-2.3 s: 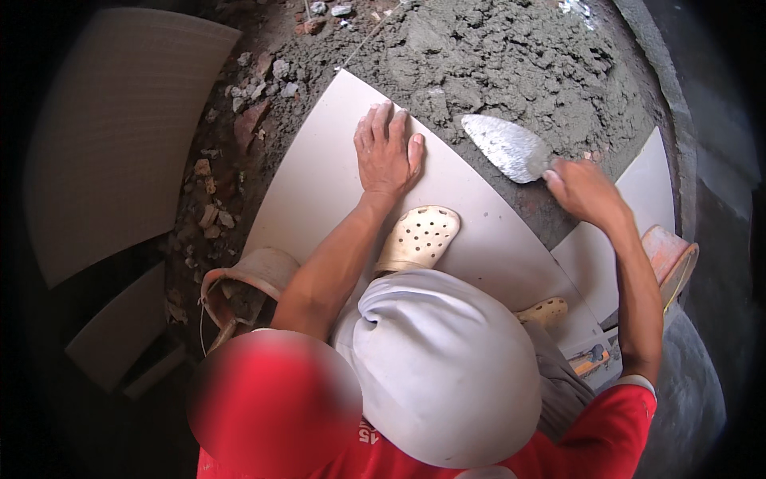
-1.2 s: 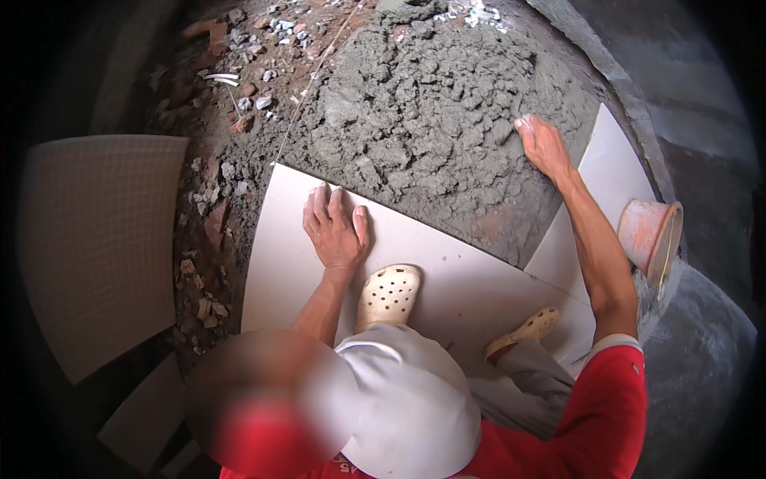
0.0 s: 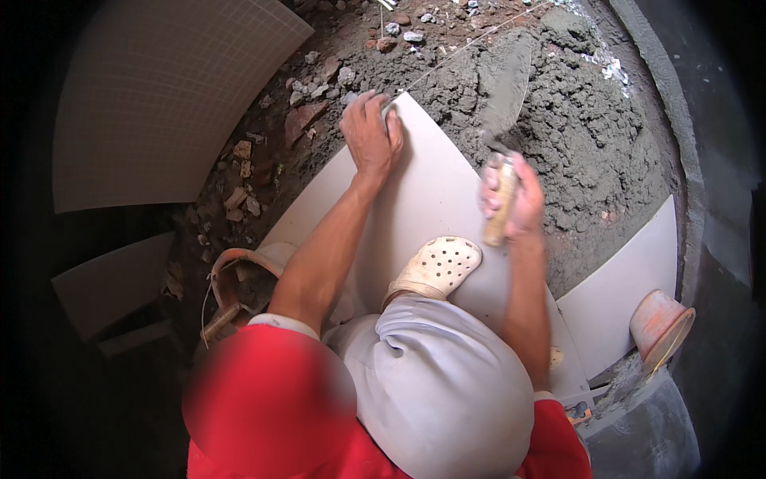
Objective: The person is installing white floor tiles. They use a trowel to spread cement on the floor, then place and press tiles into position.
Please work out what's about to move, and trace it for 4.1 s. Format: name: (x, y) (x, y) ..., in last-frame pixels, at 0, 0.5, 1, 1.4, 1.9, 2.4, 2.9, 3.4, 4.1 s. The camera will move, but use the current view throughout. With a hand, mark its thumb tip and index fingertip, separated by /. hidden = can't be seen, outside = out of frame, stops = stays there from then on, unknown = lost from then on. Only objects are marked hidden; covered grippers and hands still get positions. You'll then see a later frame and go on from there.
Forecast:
steel trowel with wooden handle: (503, 120) (490, 139) (500, 115) (486, 113) (480, 125) (472, 107) (543, 191) (519, 122) (574, 202)
left hand: (392, 115)/(385, 99) (407, 105)/(402, 92) (411, 104)/(406, 91) (410, 104)/(406, 92) (407, 103)/(402, 90) (403, 103)/(399, 90) (402, 103)/(397, 89) (401, 104)/(395, 89) (399, 103)/(391, 87)
right hand: (513, 153)/(495, 164) (508, 161)/(515, 184) (527, 141)/(541, 145) (514, 129)/(531, 133) (519, 140)/(533, 140) (505, 122)/(522, 124) (571, 214)/(584, 215) (545, 145)/(557, 151) (558, 230)/(559, 238)

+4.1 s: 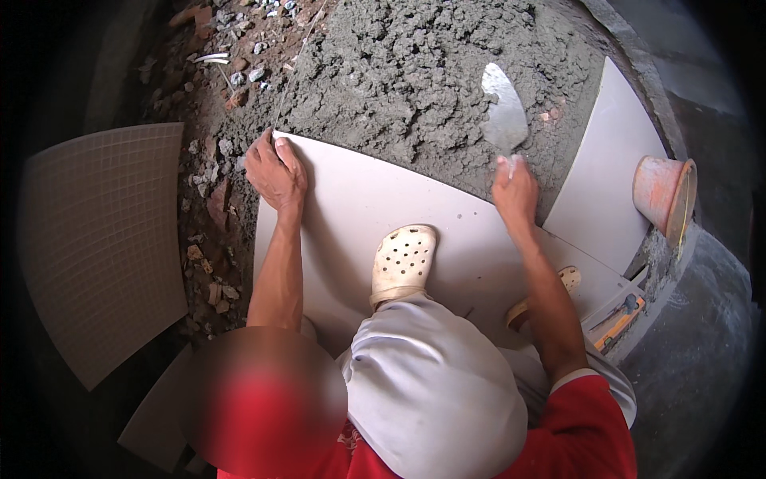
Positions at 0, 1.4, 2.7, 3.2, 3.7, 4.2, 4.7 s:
steel trowel with wooden handle: (506, 122) (358, 59) (346, 81) (372, 116) (478, 98) (499, 126) (483, 125)
left hand: (280, 141)/(267, 130) (289, 141)/(273, 131) (284, 142)/(275, 134) (284, 141)/(272, 133) (348, 229)/(342, 216) (228, 445)/(294, 394) outside/(526, 449)
right hand: (504, 159)/(512, 165) (374, 78)/(361, 95) (370, 77)/(405, 85) (406, 123)/(435, 119) (491, 160)/(502, 151) (496, 178)/(508, 166) (486, 184)/(502, 167)

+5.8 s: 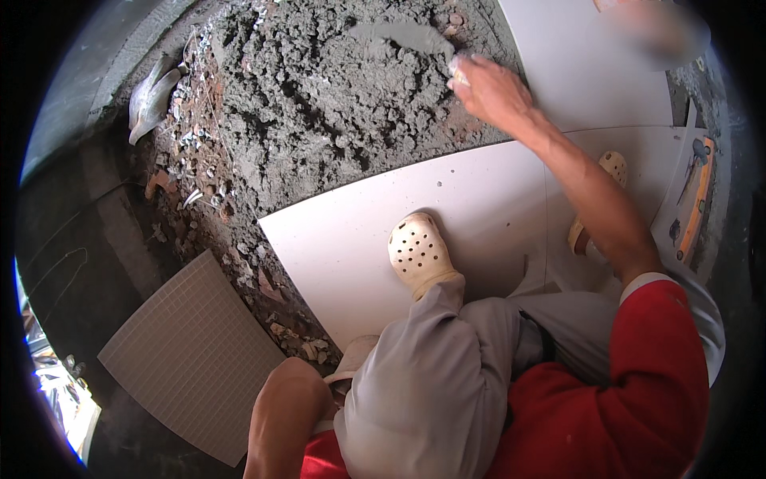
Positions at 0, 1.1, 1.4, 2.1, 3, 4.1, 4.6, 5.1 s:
steel trowel with wooden handle: (419, 41) (402, 26) (389, 43) (434, 32) (402, 91) (346, 73) (331, 90) (224, 110)
left hand: outside/(473, 471) outside outside/(230, 445) (347, 322)/(414, 298) (291, 209)/(272, 210) (291, 207)/(277, 206) stops
right hand: (456, 84)/(461, 64) (446, 48)/(450, 35) (425, 53)/(426, 37) (467, 85)/(479, 65) (437, 122)/(458, 125) (348, 57)/(371, 45) (343, 81)/(364, 85) (239, 98)/(234, 117)

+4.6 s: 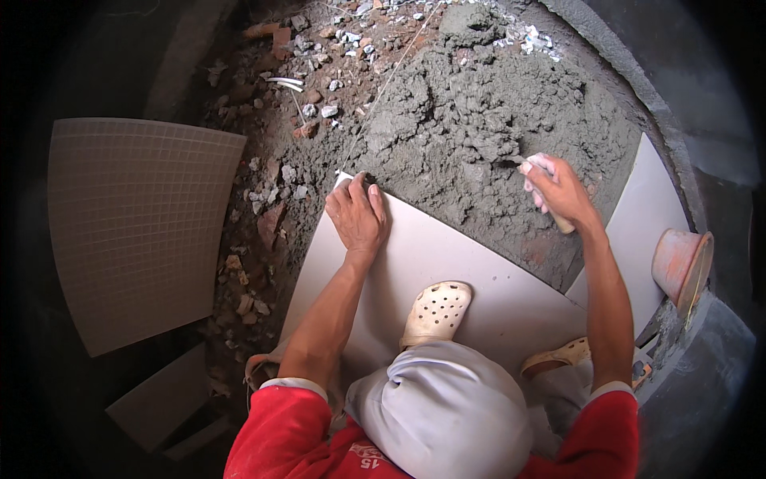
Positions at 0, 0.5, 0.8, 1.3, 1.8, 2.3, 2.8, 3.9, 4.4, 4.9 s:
steel trowel with wooden handle: (505, 156) (433, 71) (490, 84) (479, 76) (470, 83) (477, 91) (446, 126) (462, 189) (479, 182) (490, 169)
right hand: (523, 164)/(524, 177) (453, 80)/(435, 85) (514, 113)/(513, 125) (506, 86)/(524, 97) (494, 98)/(515, 113) (508, 104)/(528, 113) (474, 124)/(498, 143) (493, 194)/(511, 198) (512, 201)/(528, 205) (526, 182)/(542, 198)

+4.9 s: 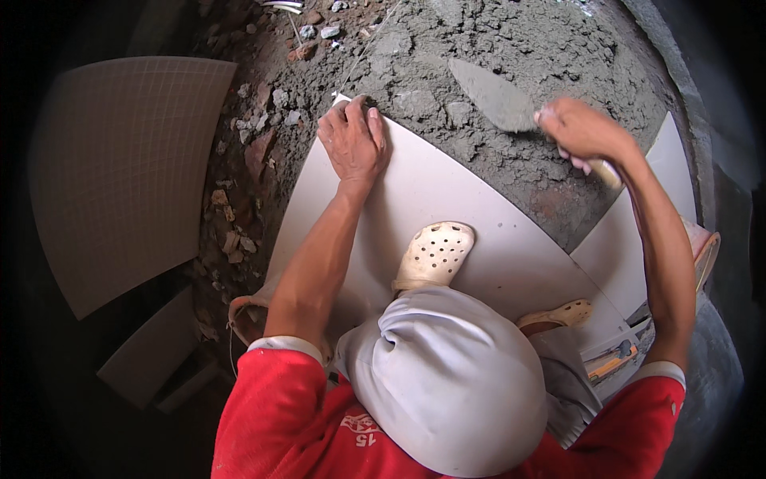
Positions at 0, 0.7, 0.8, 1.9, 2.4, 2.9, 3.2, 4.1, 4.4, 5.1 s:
steel trowel with wooden handle: (507, 105) (495, 65) (496, 59) outside outside (555, 73) (475, 130) (547, 176) (572, 178) (634, 136)
right hand: (547, 126)/(562, 147) (532, 82)/(549, 92) (534, 77)/(550, 87) outside/(555, 18) (558, 7)/(562, 22) (580, 90)/(592, 108) (521, 150)/(535, 154) (576, 205)/(581, 210) (586, 207)/(586, 225) (597, 204)/(609, 193)

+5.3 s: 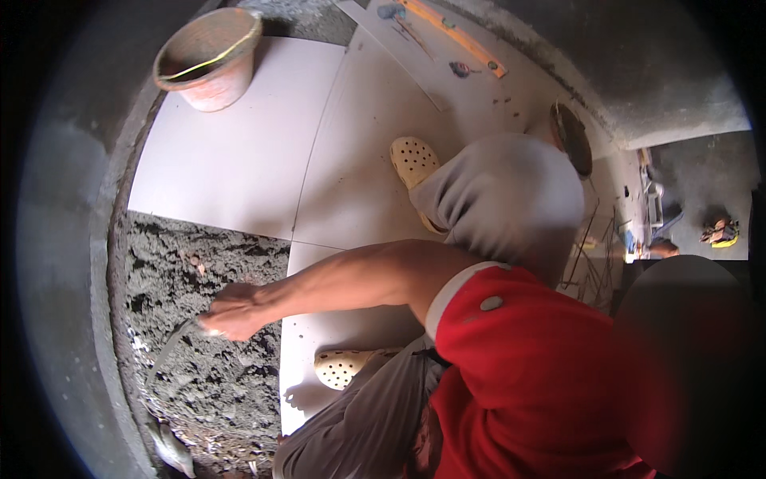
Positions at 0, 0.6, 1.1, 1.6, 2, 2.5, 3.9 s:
steel trowel with wooden handle: (180, 339) hidden hidden hidden hidden (463, 59) (478, 59)
pale bucket full of mortar: (565, 139) (565, 139) (552, 166) (532, 132) (499, 85) (355, 73) (377, 109)
left hand: (293, 406)/(288, 396) outside outside/(420, 22) unknown
right hand: (234, 301)/(241, 301) (481, 57)/(483, 59) (558, 139)/(561, 145) (594, 125)/(593, 132) (579, 69)/(572, 79) (415, 28)/(422, 44) (474, 65)/(477, 58)

